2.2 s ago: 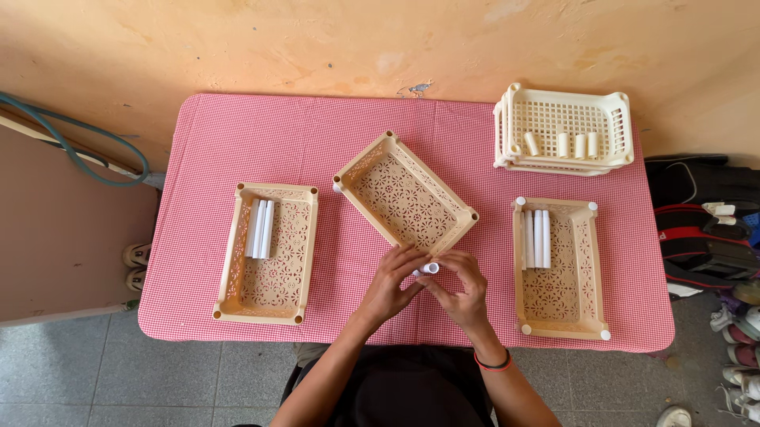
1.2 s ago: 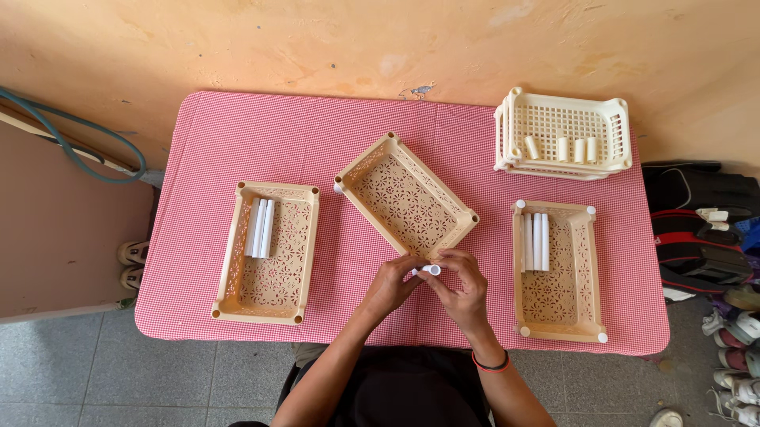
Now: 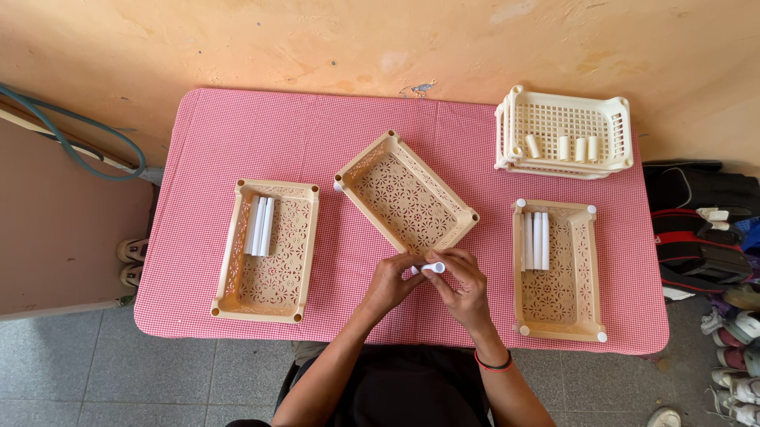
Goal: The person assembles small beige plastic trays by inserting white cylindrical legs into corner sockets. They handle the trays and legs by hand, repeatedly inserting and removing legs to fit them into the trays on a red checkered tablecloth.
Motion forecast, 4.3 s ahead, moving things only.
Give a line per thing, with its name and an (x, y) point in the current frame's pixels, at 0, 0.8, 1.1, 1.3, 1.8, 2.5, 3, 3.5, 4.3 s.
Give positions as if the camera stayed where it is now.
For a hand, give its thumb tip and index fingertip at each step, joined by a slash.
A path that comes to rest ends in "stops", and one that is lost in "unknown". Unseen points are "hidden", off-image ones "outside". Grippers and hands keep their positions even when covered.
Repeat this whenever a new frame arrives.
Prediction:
left hand: (428, 274)/(430, 260) (429, 272)/(429, 262) (428, 272)/(430, 260) (428, 267)/(426, 260) (427, 272)/(426, 261) (404, 267)/(406, 257) (419, 277)/(419, 262) (428, 286)/(431, 272) (427, 276)/(427, 260)
right hand: (424, 275)/(428, 257) (426, 273)/(435, 252) (425, 272)/(433, 250) (420, 275)/(429, 251) (438, 266)/(443, 256) (441, 273)/(444, 263) (427, 278)/(429, 263) (421, 281)/(424, 263) (447, 273)/(447, 261)

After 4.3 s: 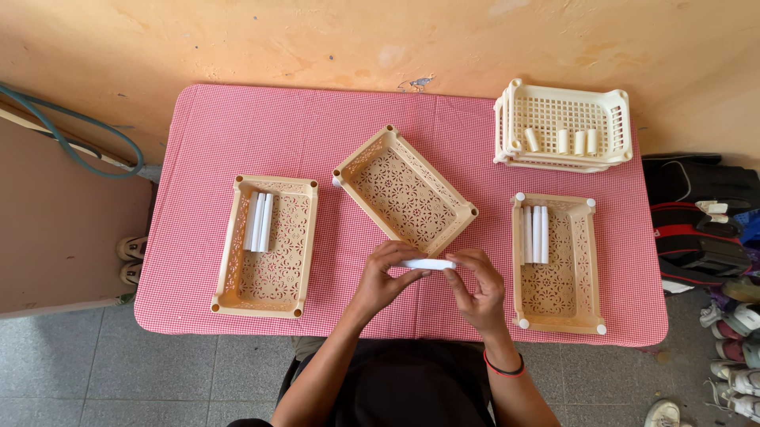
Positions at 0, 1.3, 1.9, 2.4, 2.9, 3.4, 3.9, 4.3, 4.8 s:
white cylindrical plastic leg: (427, 263) (433, 275) (418, 268) (367, 253) (300, 239) (273, 234) (266, 231) (271, 222) (271, 222)
left hand: (426, 274)/(426, 258) (440, 287)/(439, 269) (419, 293)/(420, 282) (348, 295)/(332, 272) (291, 289)/(283, 270) (265, 274)/(258, 260) (259, 270)/(262, 252) (277, 272)/(244, 250) (351, 206)/(319, 177)
right hand: (445, 271)/(446, 259) (430, 274)/(431, 257) (434, 259)/(429, 246) (385, 233)/(383, 221) (298, 216)/(294, 204) (278, 217)/(268, 204) (271, 224)/(262, 205) (309, 225)/(311, 209) (419, 252)/(442, 229)

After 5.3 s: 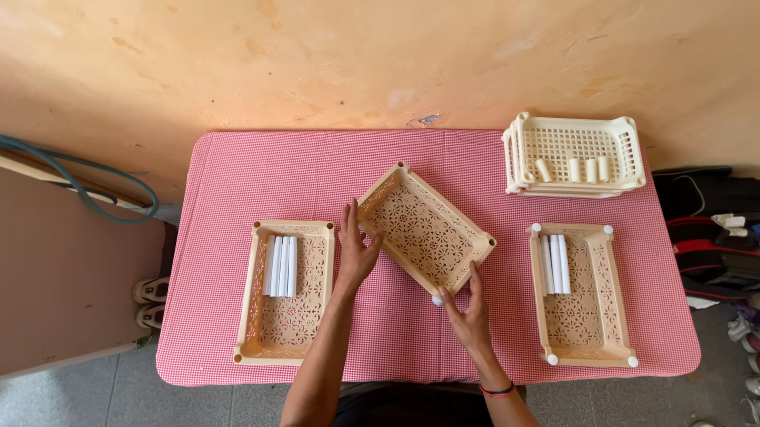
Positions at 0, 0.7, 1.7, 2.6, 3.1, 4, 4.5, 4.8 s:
beige perforated tray with white feet: (425, 231) (422, 225) (432, 226) (435, 243) (443, 246) (441, 254) (448, 255) (447, 262)
left hand: (383, 232)/(353, 198) (367, 245)/(341, 216) (378, 266)/(360, 242) (377, 270)/(364, 245) (403, 287)/(367, 247) (432, 303)/(419, 282) (452, 307)/(438, 286) (424, 296)/(379, 258)
right hand: (440, 291)/(473, 260) (471, 269)/(487, 241) (492, 256)/(507, 228) (492, 269)/(516, 240) (505, 275)/(533, 243) (435, 338)/(464, 286) (436, 332)/(464, 289) (475, 335)/(500, 287)

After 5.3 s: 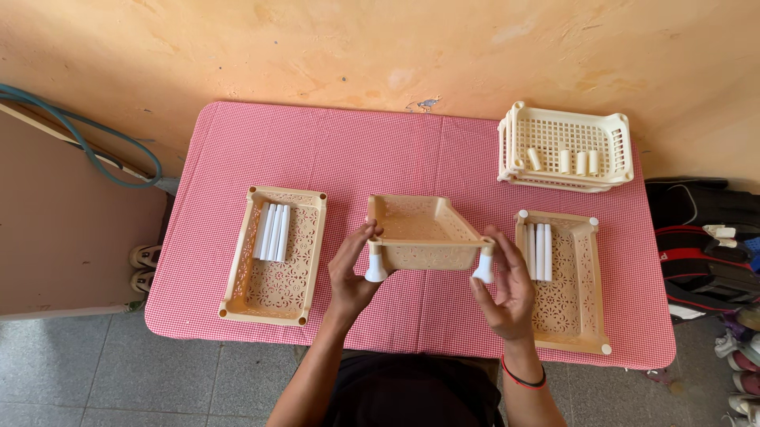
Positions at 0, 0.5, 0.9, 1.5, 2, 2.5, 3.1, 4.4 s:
beige perforated tray with white feet: (423, 232) (430, 230) (434, 232) (427, 236) (417, 237) (424, 243) (437, 237) (394, 227)
left hand: (401, 266)/(376, 229) (414, 260)/(404, 232) (428, 268)/(421, 236) (402, 253)/(394, 223) (412, 255)/(414, 232) (415, 259)/(427, 238) (400, 268)/(385, 237) (409, 263)/(406, 243)
right hand: (473, 279)/(497, 235) (426, 282)/(458, 245) (436, 281)/(448, 246) (456, 283)/(478, 249) (451, 284)/(489, 247) (439, 268)/(437, 244) (453, 261)/(455, 244) (407, 286)/(439, 240)

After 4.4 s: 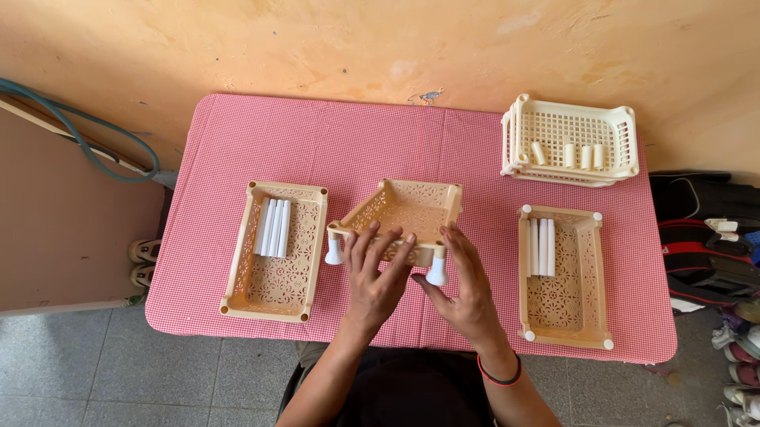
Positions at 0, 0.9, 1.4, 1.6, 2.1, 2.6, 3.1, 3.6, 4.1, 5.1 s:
beige perforated tray with white feet: (399, 223) (430, 233) (422, 225) (418, 222) (415, 235) (417, 240) (421, 246) (420, 259) stops
left hand: (414, 260)/(412, 239) (408, 261)/(395, 222) (416, 256)/(412, 223) (433, 262)/(433, 231) (433, 266)/(425, 229) (380, 256)/(298, 213) (368, 247)/(343, 209) (373, 240)/(358, 218) (372, 243)/(364, 228) (380, 278)/(363, 248)
right hand: (412, 283)/(446, 237) (457, 279)/(484, 244) (443, 280)/(482, 236) (434, 286)/(466, 246) (447, 282)/(476, 252) (480, 276)/(510, 240) (489, 254)/(513, 220) (479, 246)/(484, 238) (470, 250)/(478, 229) (467, 307)/(498, 291)

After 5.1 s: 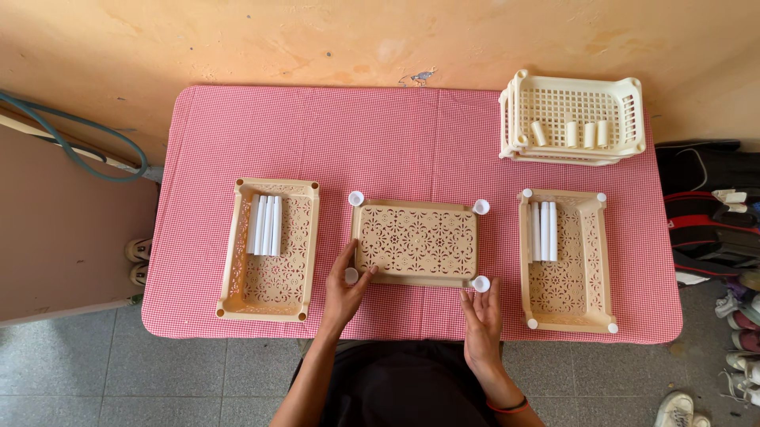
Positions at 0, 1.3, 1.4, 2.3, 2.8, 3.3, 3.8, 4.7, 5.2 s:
beige perforated tray with white feet: (417, 242) (416, 216) (416, 216) (410, 209) (410, 213) (413, 211) (410, 206) (410, 200) (410, 199)
left hand: (375, 270)/(356, 240) (354, 246)/(326, 218) (356, 244)/(331, 213) (372, 272)/(351, 241) (379, 281)/(374, 253) (384, 284)/(381, 258) (417, 291)/(410, 262) (419, 276)/(420, 259) (423, 274)/(421, 260)
right hand: (465, 295)/(497, 276) (438, 258)/(455, 234) (429, 265)/(447, 239) (453, 229)/(454, 210) (467, 222)/(459, 206) (449, 292)/(467, 266) (455, 258)/(474, 236) (418, 278)/(433, 262) (424, 274)/(432, 260)

